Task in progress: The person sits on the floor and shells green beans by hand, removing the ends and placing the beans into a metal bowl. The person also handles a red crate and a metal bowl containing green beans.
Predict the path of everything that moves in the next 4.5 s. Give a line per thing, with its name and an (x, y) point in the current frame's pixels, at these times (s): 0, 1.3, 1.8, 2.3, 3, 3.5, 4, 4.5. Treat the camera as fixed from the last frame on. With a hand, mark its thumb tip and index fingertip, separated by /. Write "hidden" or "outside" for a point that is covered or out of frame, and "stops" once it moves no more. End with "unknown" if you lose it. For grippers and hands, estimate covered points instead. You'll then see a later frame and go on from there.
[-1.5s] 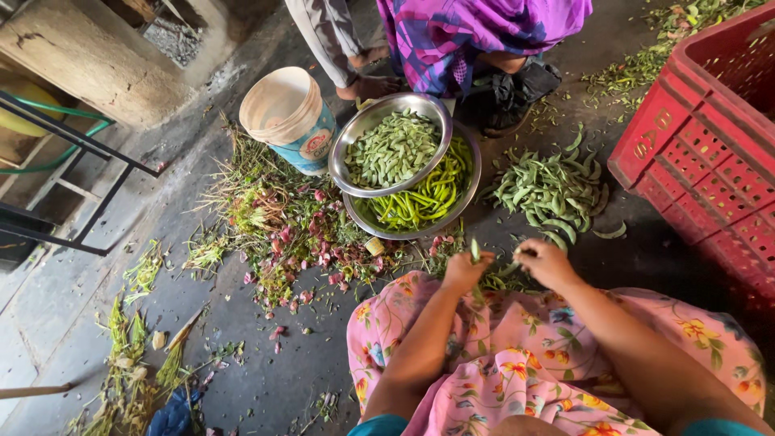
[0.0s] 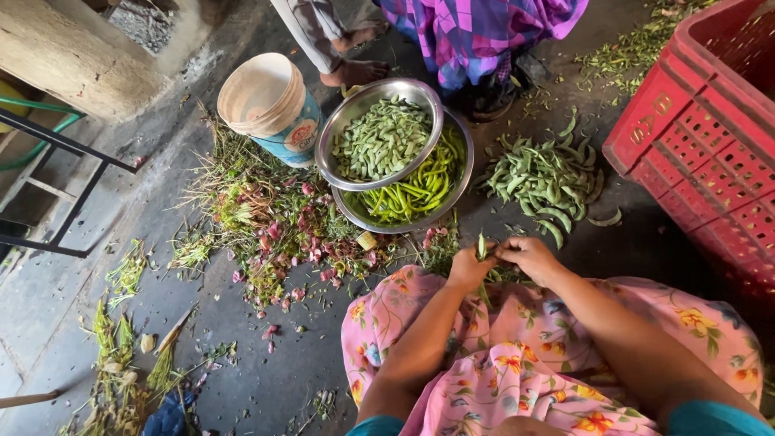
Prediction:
green bean pod: (482, 247) (458, 242) (449, 243) (470, 261) (475, 256) (462, 256) (477, 257) (489, 266)
green bean pod: hidden hidden hidden hidden hidden (527, 236) (501, 254) hidden
left hand: (495, 259)/(493, 244) (475, 242)/(475, 241) (461, 250)/(446, 254) (476, 270)/(467, 268) (478, 267)/(472, 269) (470, 265)/(455, 265) (485, 265)/(476, 267) (481, 277)/(479, 272)
right hand: (498, 253)/(498, 257) (517, 242)/(512, 241) (507, 275)/(509, 274) (504, 276)/(501, 270) (497, 273)/(494, 271) (535, 218)/(532, 218) (501, 256)/(503, 249) (509, 270)/(502, 268)

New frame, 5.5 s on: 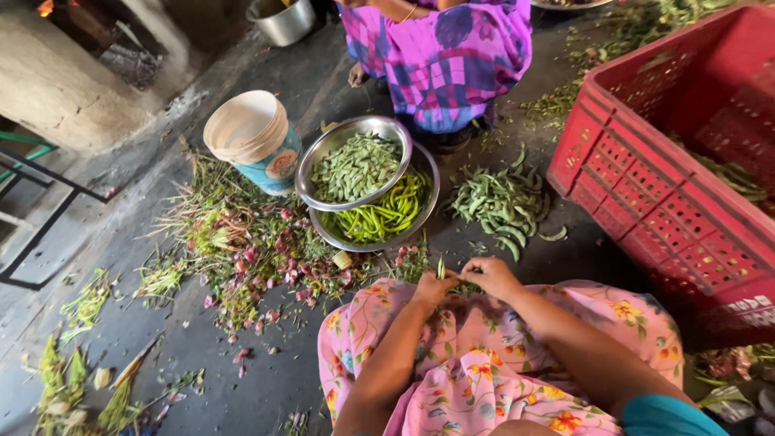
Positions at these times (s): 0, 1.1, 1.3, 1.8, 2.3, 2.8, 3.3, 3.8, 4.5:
green bean pod: (441, 268) (453, 270) (449, 270) (457, 273) (440, 264) (441, 267) (448, 276) (443, 270) (468, 276)
left hand: (457, 279)/(459, 277) (473, 281)/(473, 274) (468, 280)/(466, 277) (461, 282)/(459, 282) (456, 266)/(458, 264) (461, 274)/(463, 274) (456, 287)/(450, 286) (460, 282)/(462, 283) (467, 287)/(464, 283)
right hand: (461, 277)/(462, 275) (474, 283)/(472, 270) (476, 281)/(473, 275) (472, 291)/(471, 284) (480, 268)/(469, 261) (473, 274)/(477, 271) (473, 286)/(466, 277) (481, 261)/(486, 260) (488, 282)/(484, 274)

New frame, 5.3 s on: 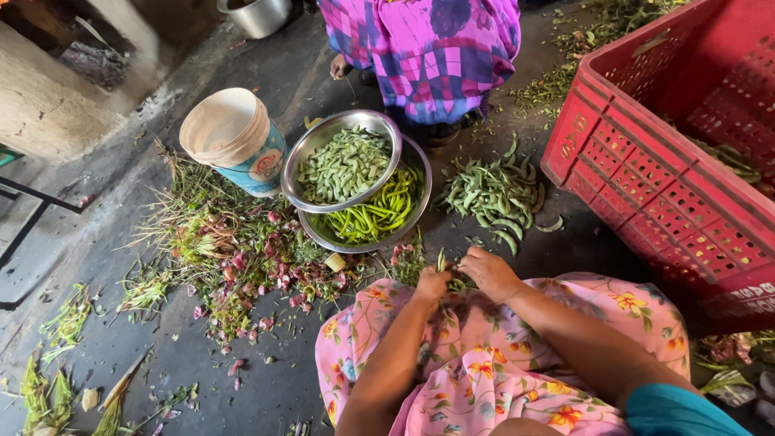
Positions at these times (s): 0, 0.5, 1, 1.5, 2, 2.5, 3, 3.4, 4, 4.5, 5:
green bean pod: (441, 260) (440, 262) (442, 260) (443, 258) (448, 261) (457, 272) (458, 266) (464, 262) (467, 260) (464, 273) hidden
green bean pod: hidden (501, 244) (461, 265) hidden hidden hidden hidden hidden hidden hidden hidden
left hand: (452, 271)/(458, 266) (456, 266)/(461, 265) (456, 267)/(460, 267) (452, 267)/(453, 264) (454, 275)/(454, 274) (465, 286)/(464, 274) (479, 286)/(479, 278) (473, 271)/(475, 262) (454, 256)/(455, 252) (464, 277)/(462, 274) (428, 269)/(422, 272)
right hand: (462, 271)/(463, 269) (496, 230)/(495, 232) (468, 265)/(471, 262) (472, 275)/(476, 262) (473, 279)/(472, 274) (462, 272)/(460, 270) (471, 276)/(468, 275) (471, 273)/(469, 273) (473, 267)/(475, 268) (479, 283)/(479, 276) (498, 238)/(499, 239)

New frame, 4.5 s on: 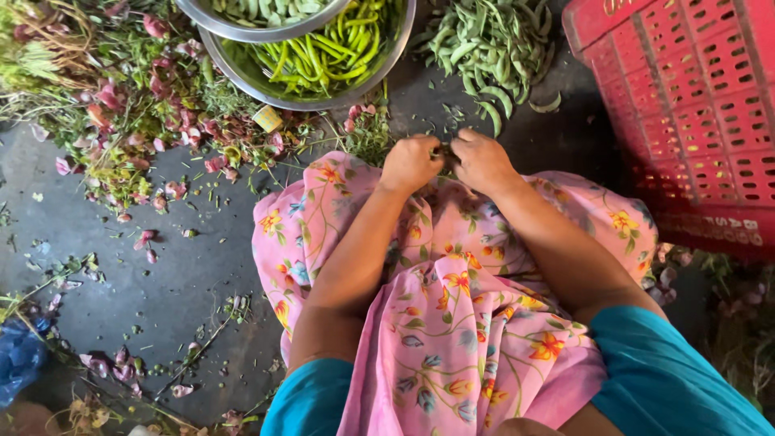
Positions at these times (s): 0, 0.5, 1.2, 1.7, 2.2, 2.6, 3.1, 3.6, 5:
green bean pod: hidden (478, 130) (448, 136) (437, 143) (461, 136) (440, 158) (439, 152) (437, 142) (470, 158)
left hand: (440, 154)/(437, 148) (392, 134)/(383, 136) (417, 150)/(414, 147) (426, 142)/(430, 140) (411, 148)/(415, 126) (427, 170)/(427, 164) (432, 158)/(437, 150) (429, 144)/(425, 109) (463, 167)/(465, 144)
right hand: (457, 164)/(460, 156) (498, 111)/(500, 113) (480, 127)/(475, 119) (449, 149)/(446, 141) (481, 120)/(478, 121) (456, 166)/(450, 159) (442, 167)/(453, 161) (464, 138)/(456, 129) (473, 129)/(463, 136)

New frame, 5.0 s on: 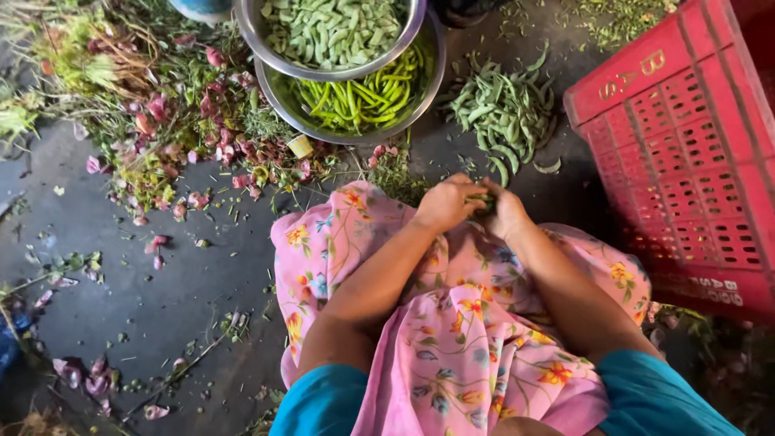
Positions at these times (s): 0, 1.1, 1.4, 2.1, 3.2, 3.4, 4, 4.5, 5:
green bean pod: hidden hidden hidden hidden (498, 162) (491, 176) (462, 183) (496, 169) (462, 174)
left hand: (480, 206)/(483, 186) (433, 142)/(430, 135) (434, 153)/(433, 143) (473, 172)/(479, 154) (428, 174)/(417, 168) (449, 186)/(449, 161) (448, 191)/(449, 182) (447, 172)/(453, 174) (452, 171)/(456, 174)
right hand: (487, 176)/(477, 182) outside outside (475, 187)/(472, 172) (510, 156)/(512, 151) (494, 169)/(490, 157) (475, 190)/(474, 188) (507, 155)/(505, 155) (469, 183)/(474, 181)

